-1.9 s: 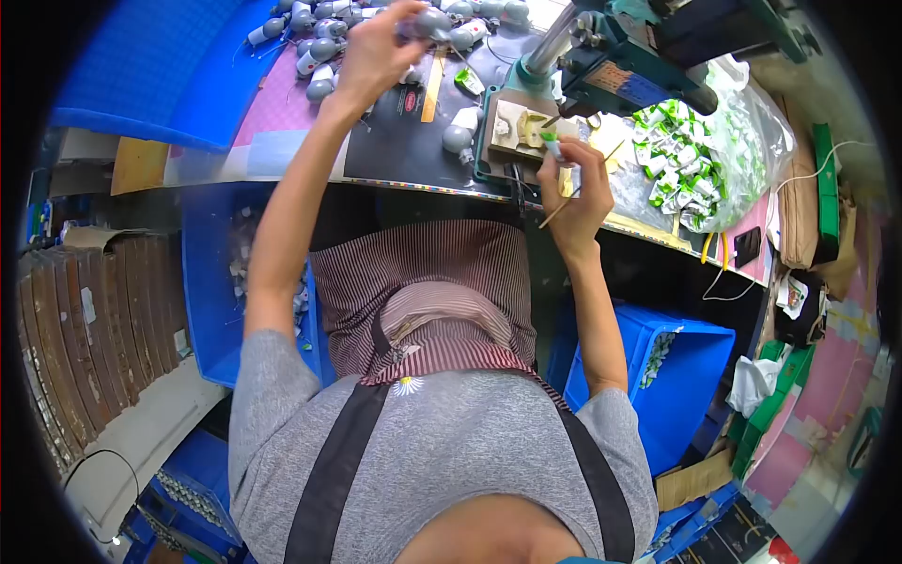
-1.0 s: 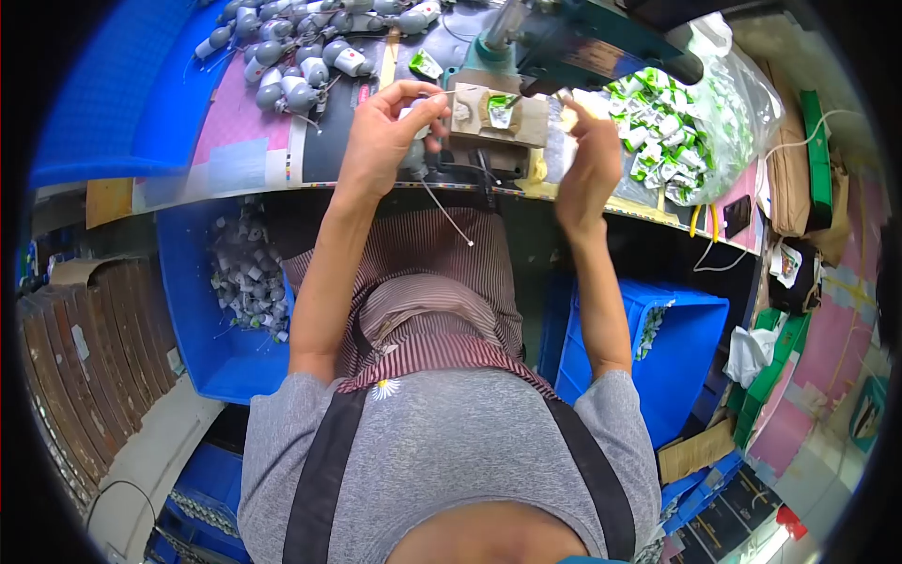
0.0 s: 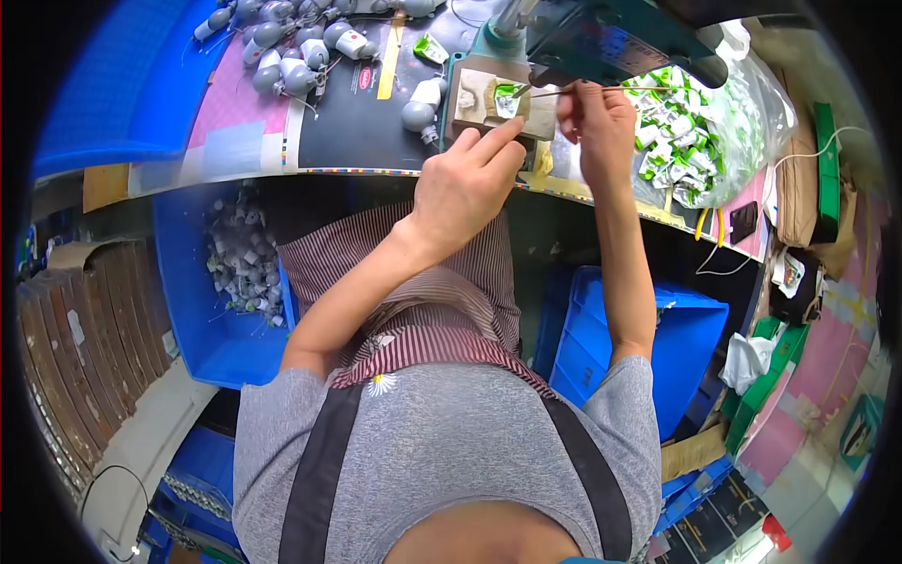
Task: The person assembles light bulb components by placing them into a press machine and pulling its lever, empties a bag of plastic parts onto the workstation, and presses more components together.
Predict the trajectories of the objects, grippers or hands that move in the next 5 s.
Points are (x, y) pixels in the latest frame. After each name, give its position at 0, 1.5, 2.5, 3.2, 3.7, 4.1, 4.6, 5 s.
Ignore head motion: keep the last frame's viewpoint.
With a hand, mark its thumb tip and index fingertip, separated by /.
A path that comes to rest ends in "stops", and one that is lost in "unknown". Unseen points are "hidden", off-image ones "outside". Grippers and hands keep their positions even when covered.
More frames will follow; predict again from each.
thin wooden stick: (592, 90) hidden hidden (645, 148) (580, 175) (549, 149) (531, 154) (614, 91)
grey and white bulb-shaped part with cord: hidden (460, 108) (469, 126) (367, 120) stops
grey and white bulb-shaped part with cord: hidden hidden hidden (340, 32) (387, 97) (424, 139) (403, 110) (442, 124)
green and white plastic piece: (507, 99) (508, 99) hidden (406, 64) stops
green and white plastic piece: hidden hidden hidden (653, 133) (545, 124) (509, 112) (506, 94) (507, 99)
left hand: (509, 164)/(513, 155) (495, 99)/(484, 91) (498, 112)/(489, 107) (345, 38)/(348, 18) (399, 52)/(427, 38) (464, 101)/(463, 100) (449, 98)/(441, 96) (492, 123)/(484, 124)
right hand: (588, 70)/(567, 87) (803, 105)/(763, 99) (699, 33)/(687, 48) (638, 131)/(657, 125) (554, 135)/(566, 118) (511, 132)/(512, 106) (507, 128)/(506, 116) (613, 83)/(601, 92)

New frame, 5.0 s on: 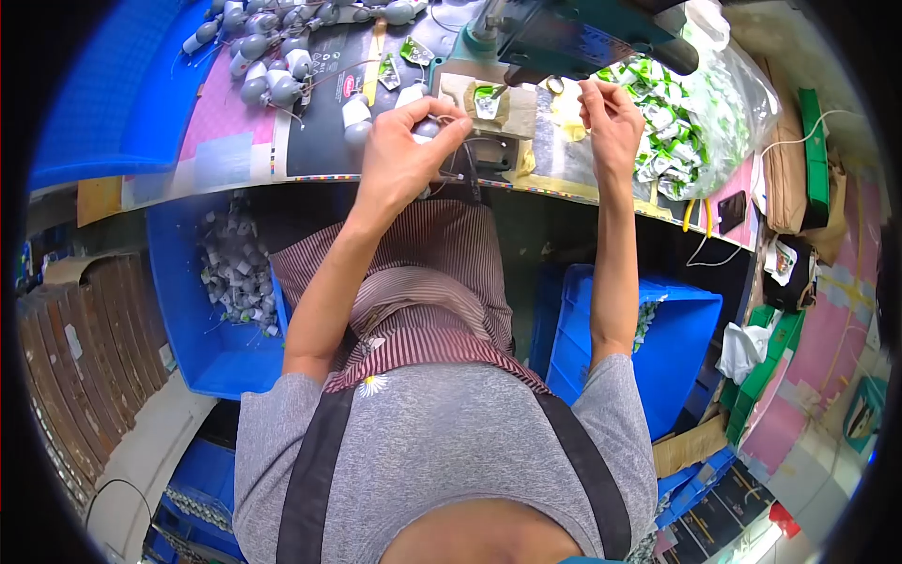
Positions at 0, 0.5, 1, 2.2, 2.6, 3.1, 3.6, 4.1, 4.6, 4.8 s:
thin wooden stick: (592, 87) (602, 86) (542, 87) (732, 171) (684, 180) (648, 162) (626, 152) (513, 134) (606, 88) (603, 80)
metal press lever with red knob: hidden hidden hidden (712, 239) (638, 207) hidden hidden hidden hidden hidden
grey and white bulb-shaped part with cord: (426, 128) hidden hidden (454, 108) (456, 109) (456, 121) (367, 130) stops
grey and white bulb-shaped part with cord: hidden hidden hidden hidden hidden hidden hidden hidden (410, 137) (424, 124)
green and white plastic piece: (486, 102) (486, 102) (486, 102) (489, 99) (488, 101) (489, 117) (443, 90) (402, 70) stops
green and white plastic piece: hidden hidden hidden hidden hidden hidden (619, 112) (485, 95) stops
left hand: (471, 124)/(464, 126) (486, 163)/(488, 156) (481, 168)/(484, 160) (477, 100)/(467, 95) (475, 101)/(465, 97) (482, 114)/(472, 108) (422, 10)/outside outside (444, 91)/(443, 95) (462, 119)/(456, 118)
right hand: (590, 80)/(580, 89) (595, 66)/(572, 80) (518, 80)/(506, 95) (677, 95)/(680, 98) (615, 145)/(634, 117) outside (609, 120)/(619, 115) (487, 119)/(488, 109) (592, 74)/(579, 86) (579, 68)/(577, 86)

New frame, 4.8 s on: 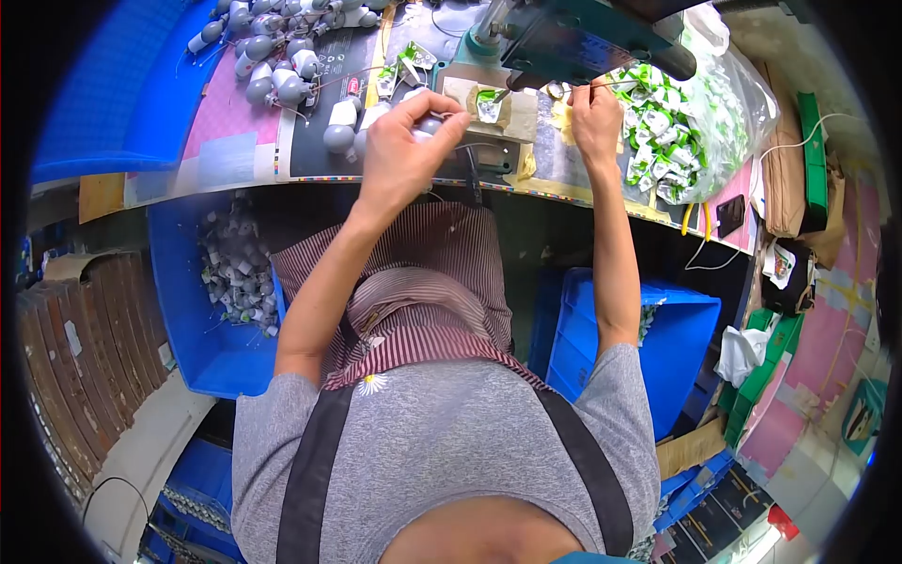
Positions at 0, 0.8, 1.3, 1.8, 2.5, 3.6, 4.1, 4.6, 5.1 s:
thin wooden stick: (603, 85) (541, 89) hidden hidden hidden hidden hidden (613, 88) (578, 96)
metal press lever with red knob: hidden hidden hidden (752, 233) (740, 31) hidden hidden hidden hidden
grey and white bulb-shaped part with cord: (427, 127) (438, 118) (444, 112) (449, 110) (457, 114) (350, 103) stops
green and white plastic piece: hidden hidden hidden hidden hidden (542, 109) (489, 105) stops
left hand: (465, 122)/(459, 122) (489, 166)/(486, 159) (473, 107)/(465, 108) (477, 104)/(466, 104) (480, 107)/(468, 102) outside outside (417, 76)/(438, 67) (479, 140)/(475, 127)
right hand: (580, 73)/(577, 91) (513, 88)/(509, 99) (686, 10)/(667, 33) (718, 89)/(700, 94) (777, 14)/(742, 21) (553, 123)/(566, 110) (597, 93)/(581, 91) (586, 73)/(582, 91) (560, 76)/(543, 95)

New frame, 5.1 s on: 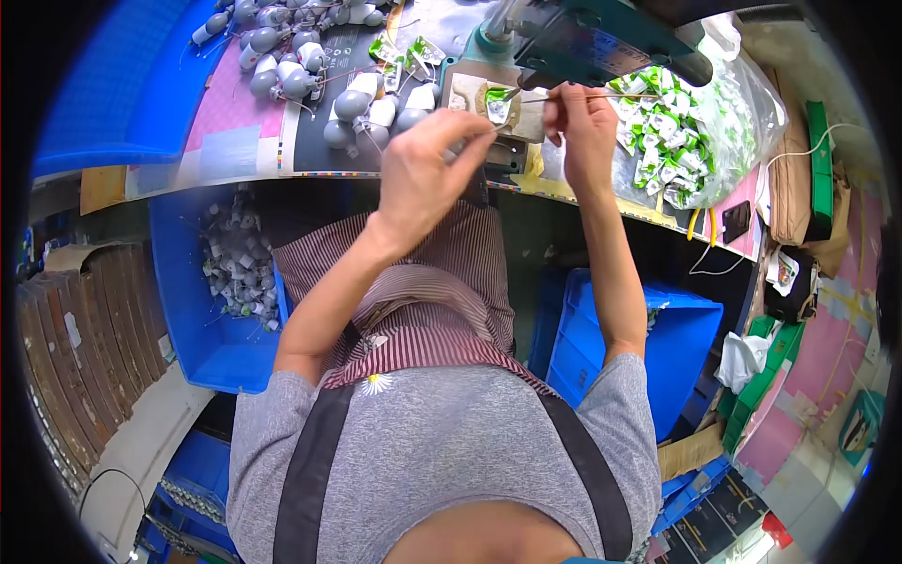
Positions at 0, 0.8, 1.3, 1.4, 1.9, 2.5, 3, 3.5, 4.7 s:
thin wooden stick: (589, 97) (563, 90) (610, 125) (621, 134) (683, 196) hidden hidden (639, 150) (608, 86)
metal press lever with red knob: hidden hidden (800, 101) (808, 232) (645, 212) hidden hidden hidden hidden
grey and white bulb-shaped part with cord: (430, 113) (450, 116) (457, 112) (459, 113) (466, 114) (469, 116) (397, 92) stops
grey and white bulb-shaped part with cord: hidden hidden hidden hidden hidden hidden hidden (261, 39) (417, 130)
green and white plastic piece: hidden hidden hidden hidden hidden hidden hidden (611, 97) (498, 103)
left hand: (488, 139)/(484, 125) (480, 112)/(471, 110) (486, 104)/(475, 101) (486, 105)/(474, 101) (485, 107)/(475, 101) (490, 109)/(483, 102) (343, 46)/(325, 34) (293, 40)/(261, 36) (433, 88)/(444, 84)

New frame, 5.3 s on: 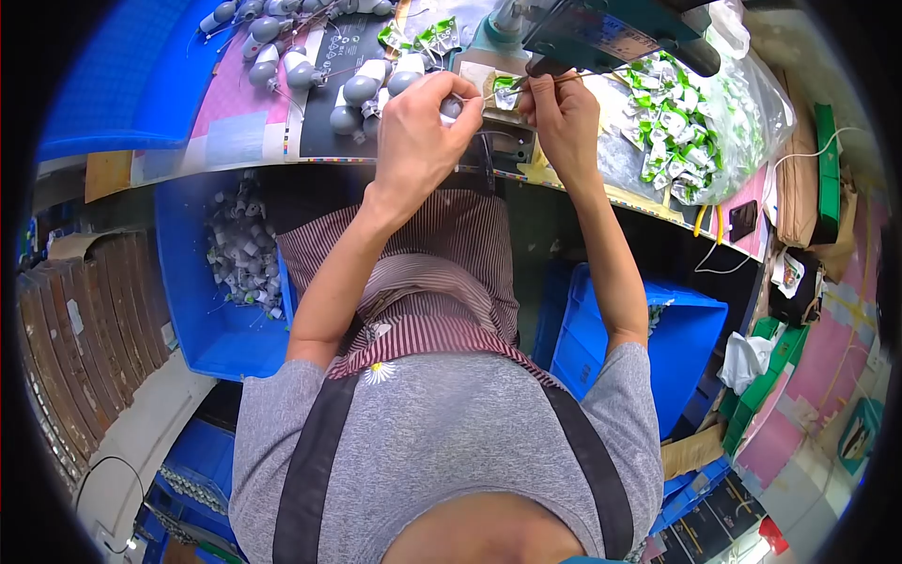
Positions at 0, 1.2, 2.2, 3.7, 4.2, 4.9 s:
thin wooden stick: (561, 80) (770, 172) hidden (632, 84) (619, 82) (554, 81)
grey and white bulb-shaped part with cord: (451, 107) (474, 95) (479, 112) (385, 56) stops
grey and white bulb-shaped part with cord: hidden hidden hidden hidden (465, 138) (469, 114)
left hand: (477, 101)/(466, 95) (494, 87)/(481, 82) (505, 110)/(498, 97) outside (494, 125)/(494, 117) (506, 149)/(506, 137)
right hand: (533, 72)/(523, 86) (729, 96)/(719, 110) (645, 44)/(646, 39) (611, 69)/(596, 80) (603, 60)/(589, 78) (538, 67)/(525, 86)

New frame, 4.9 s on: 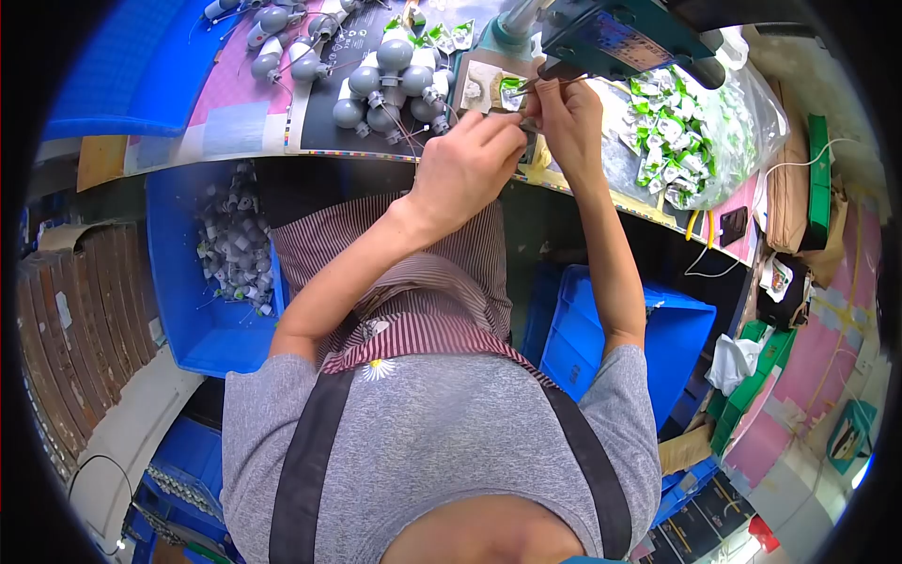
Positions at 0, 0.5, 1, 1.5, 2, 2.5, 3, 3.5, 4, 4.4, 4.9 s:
thin wooden stick: (561, 85) (600, 106) (647, 137) (700, 182) (667, 135) (645, 108) (629, 91) (537, 138) (631, 89) (625, 87) (557, 82)
metal press lever with red knob: hidden (759, 18) (817, 201) (658, 204) hidden hidden hidden hidden hidden hidden hidden
grey and white bulb-shaped part with cord: (475, 113) (477, 98) (487, 97) (488, 97) (488, 96) (353, 33) (337, 63) stops
grey and white bulb-shaped part with cord: hidden hidden hidden hidden hidden hidden hidden hidden (405, 94) (483, 141) hidden
left hand: (511, 149)/(512, 137) (504, 91)/(491, 88) (506, 90)/(492, 83) (506, 94)/(495, 84) (508, 94)/(497, 88) (370, 12)/(361, 13) (341, 6)/outside outside (426, 38)/(439, 29) (516, 138)/(514, 130) (507, 151)/(505, 146)
right hand: (547, 70)/(532, 88) outside (783, 75)/(753, 74) (629, 132)/(651, 123) outside (612, 60)/(615, 69) (618, 68)/(619, 68) (512, 108)/(519, 94) (608, 71)/(597, 85) (607, 66)/(588, 79) (538, 77)/(528, 84)

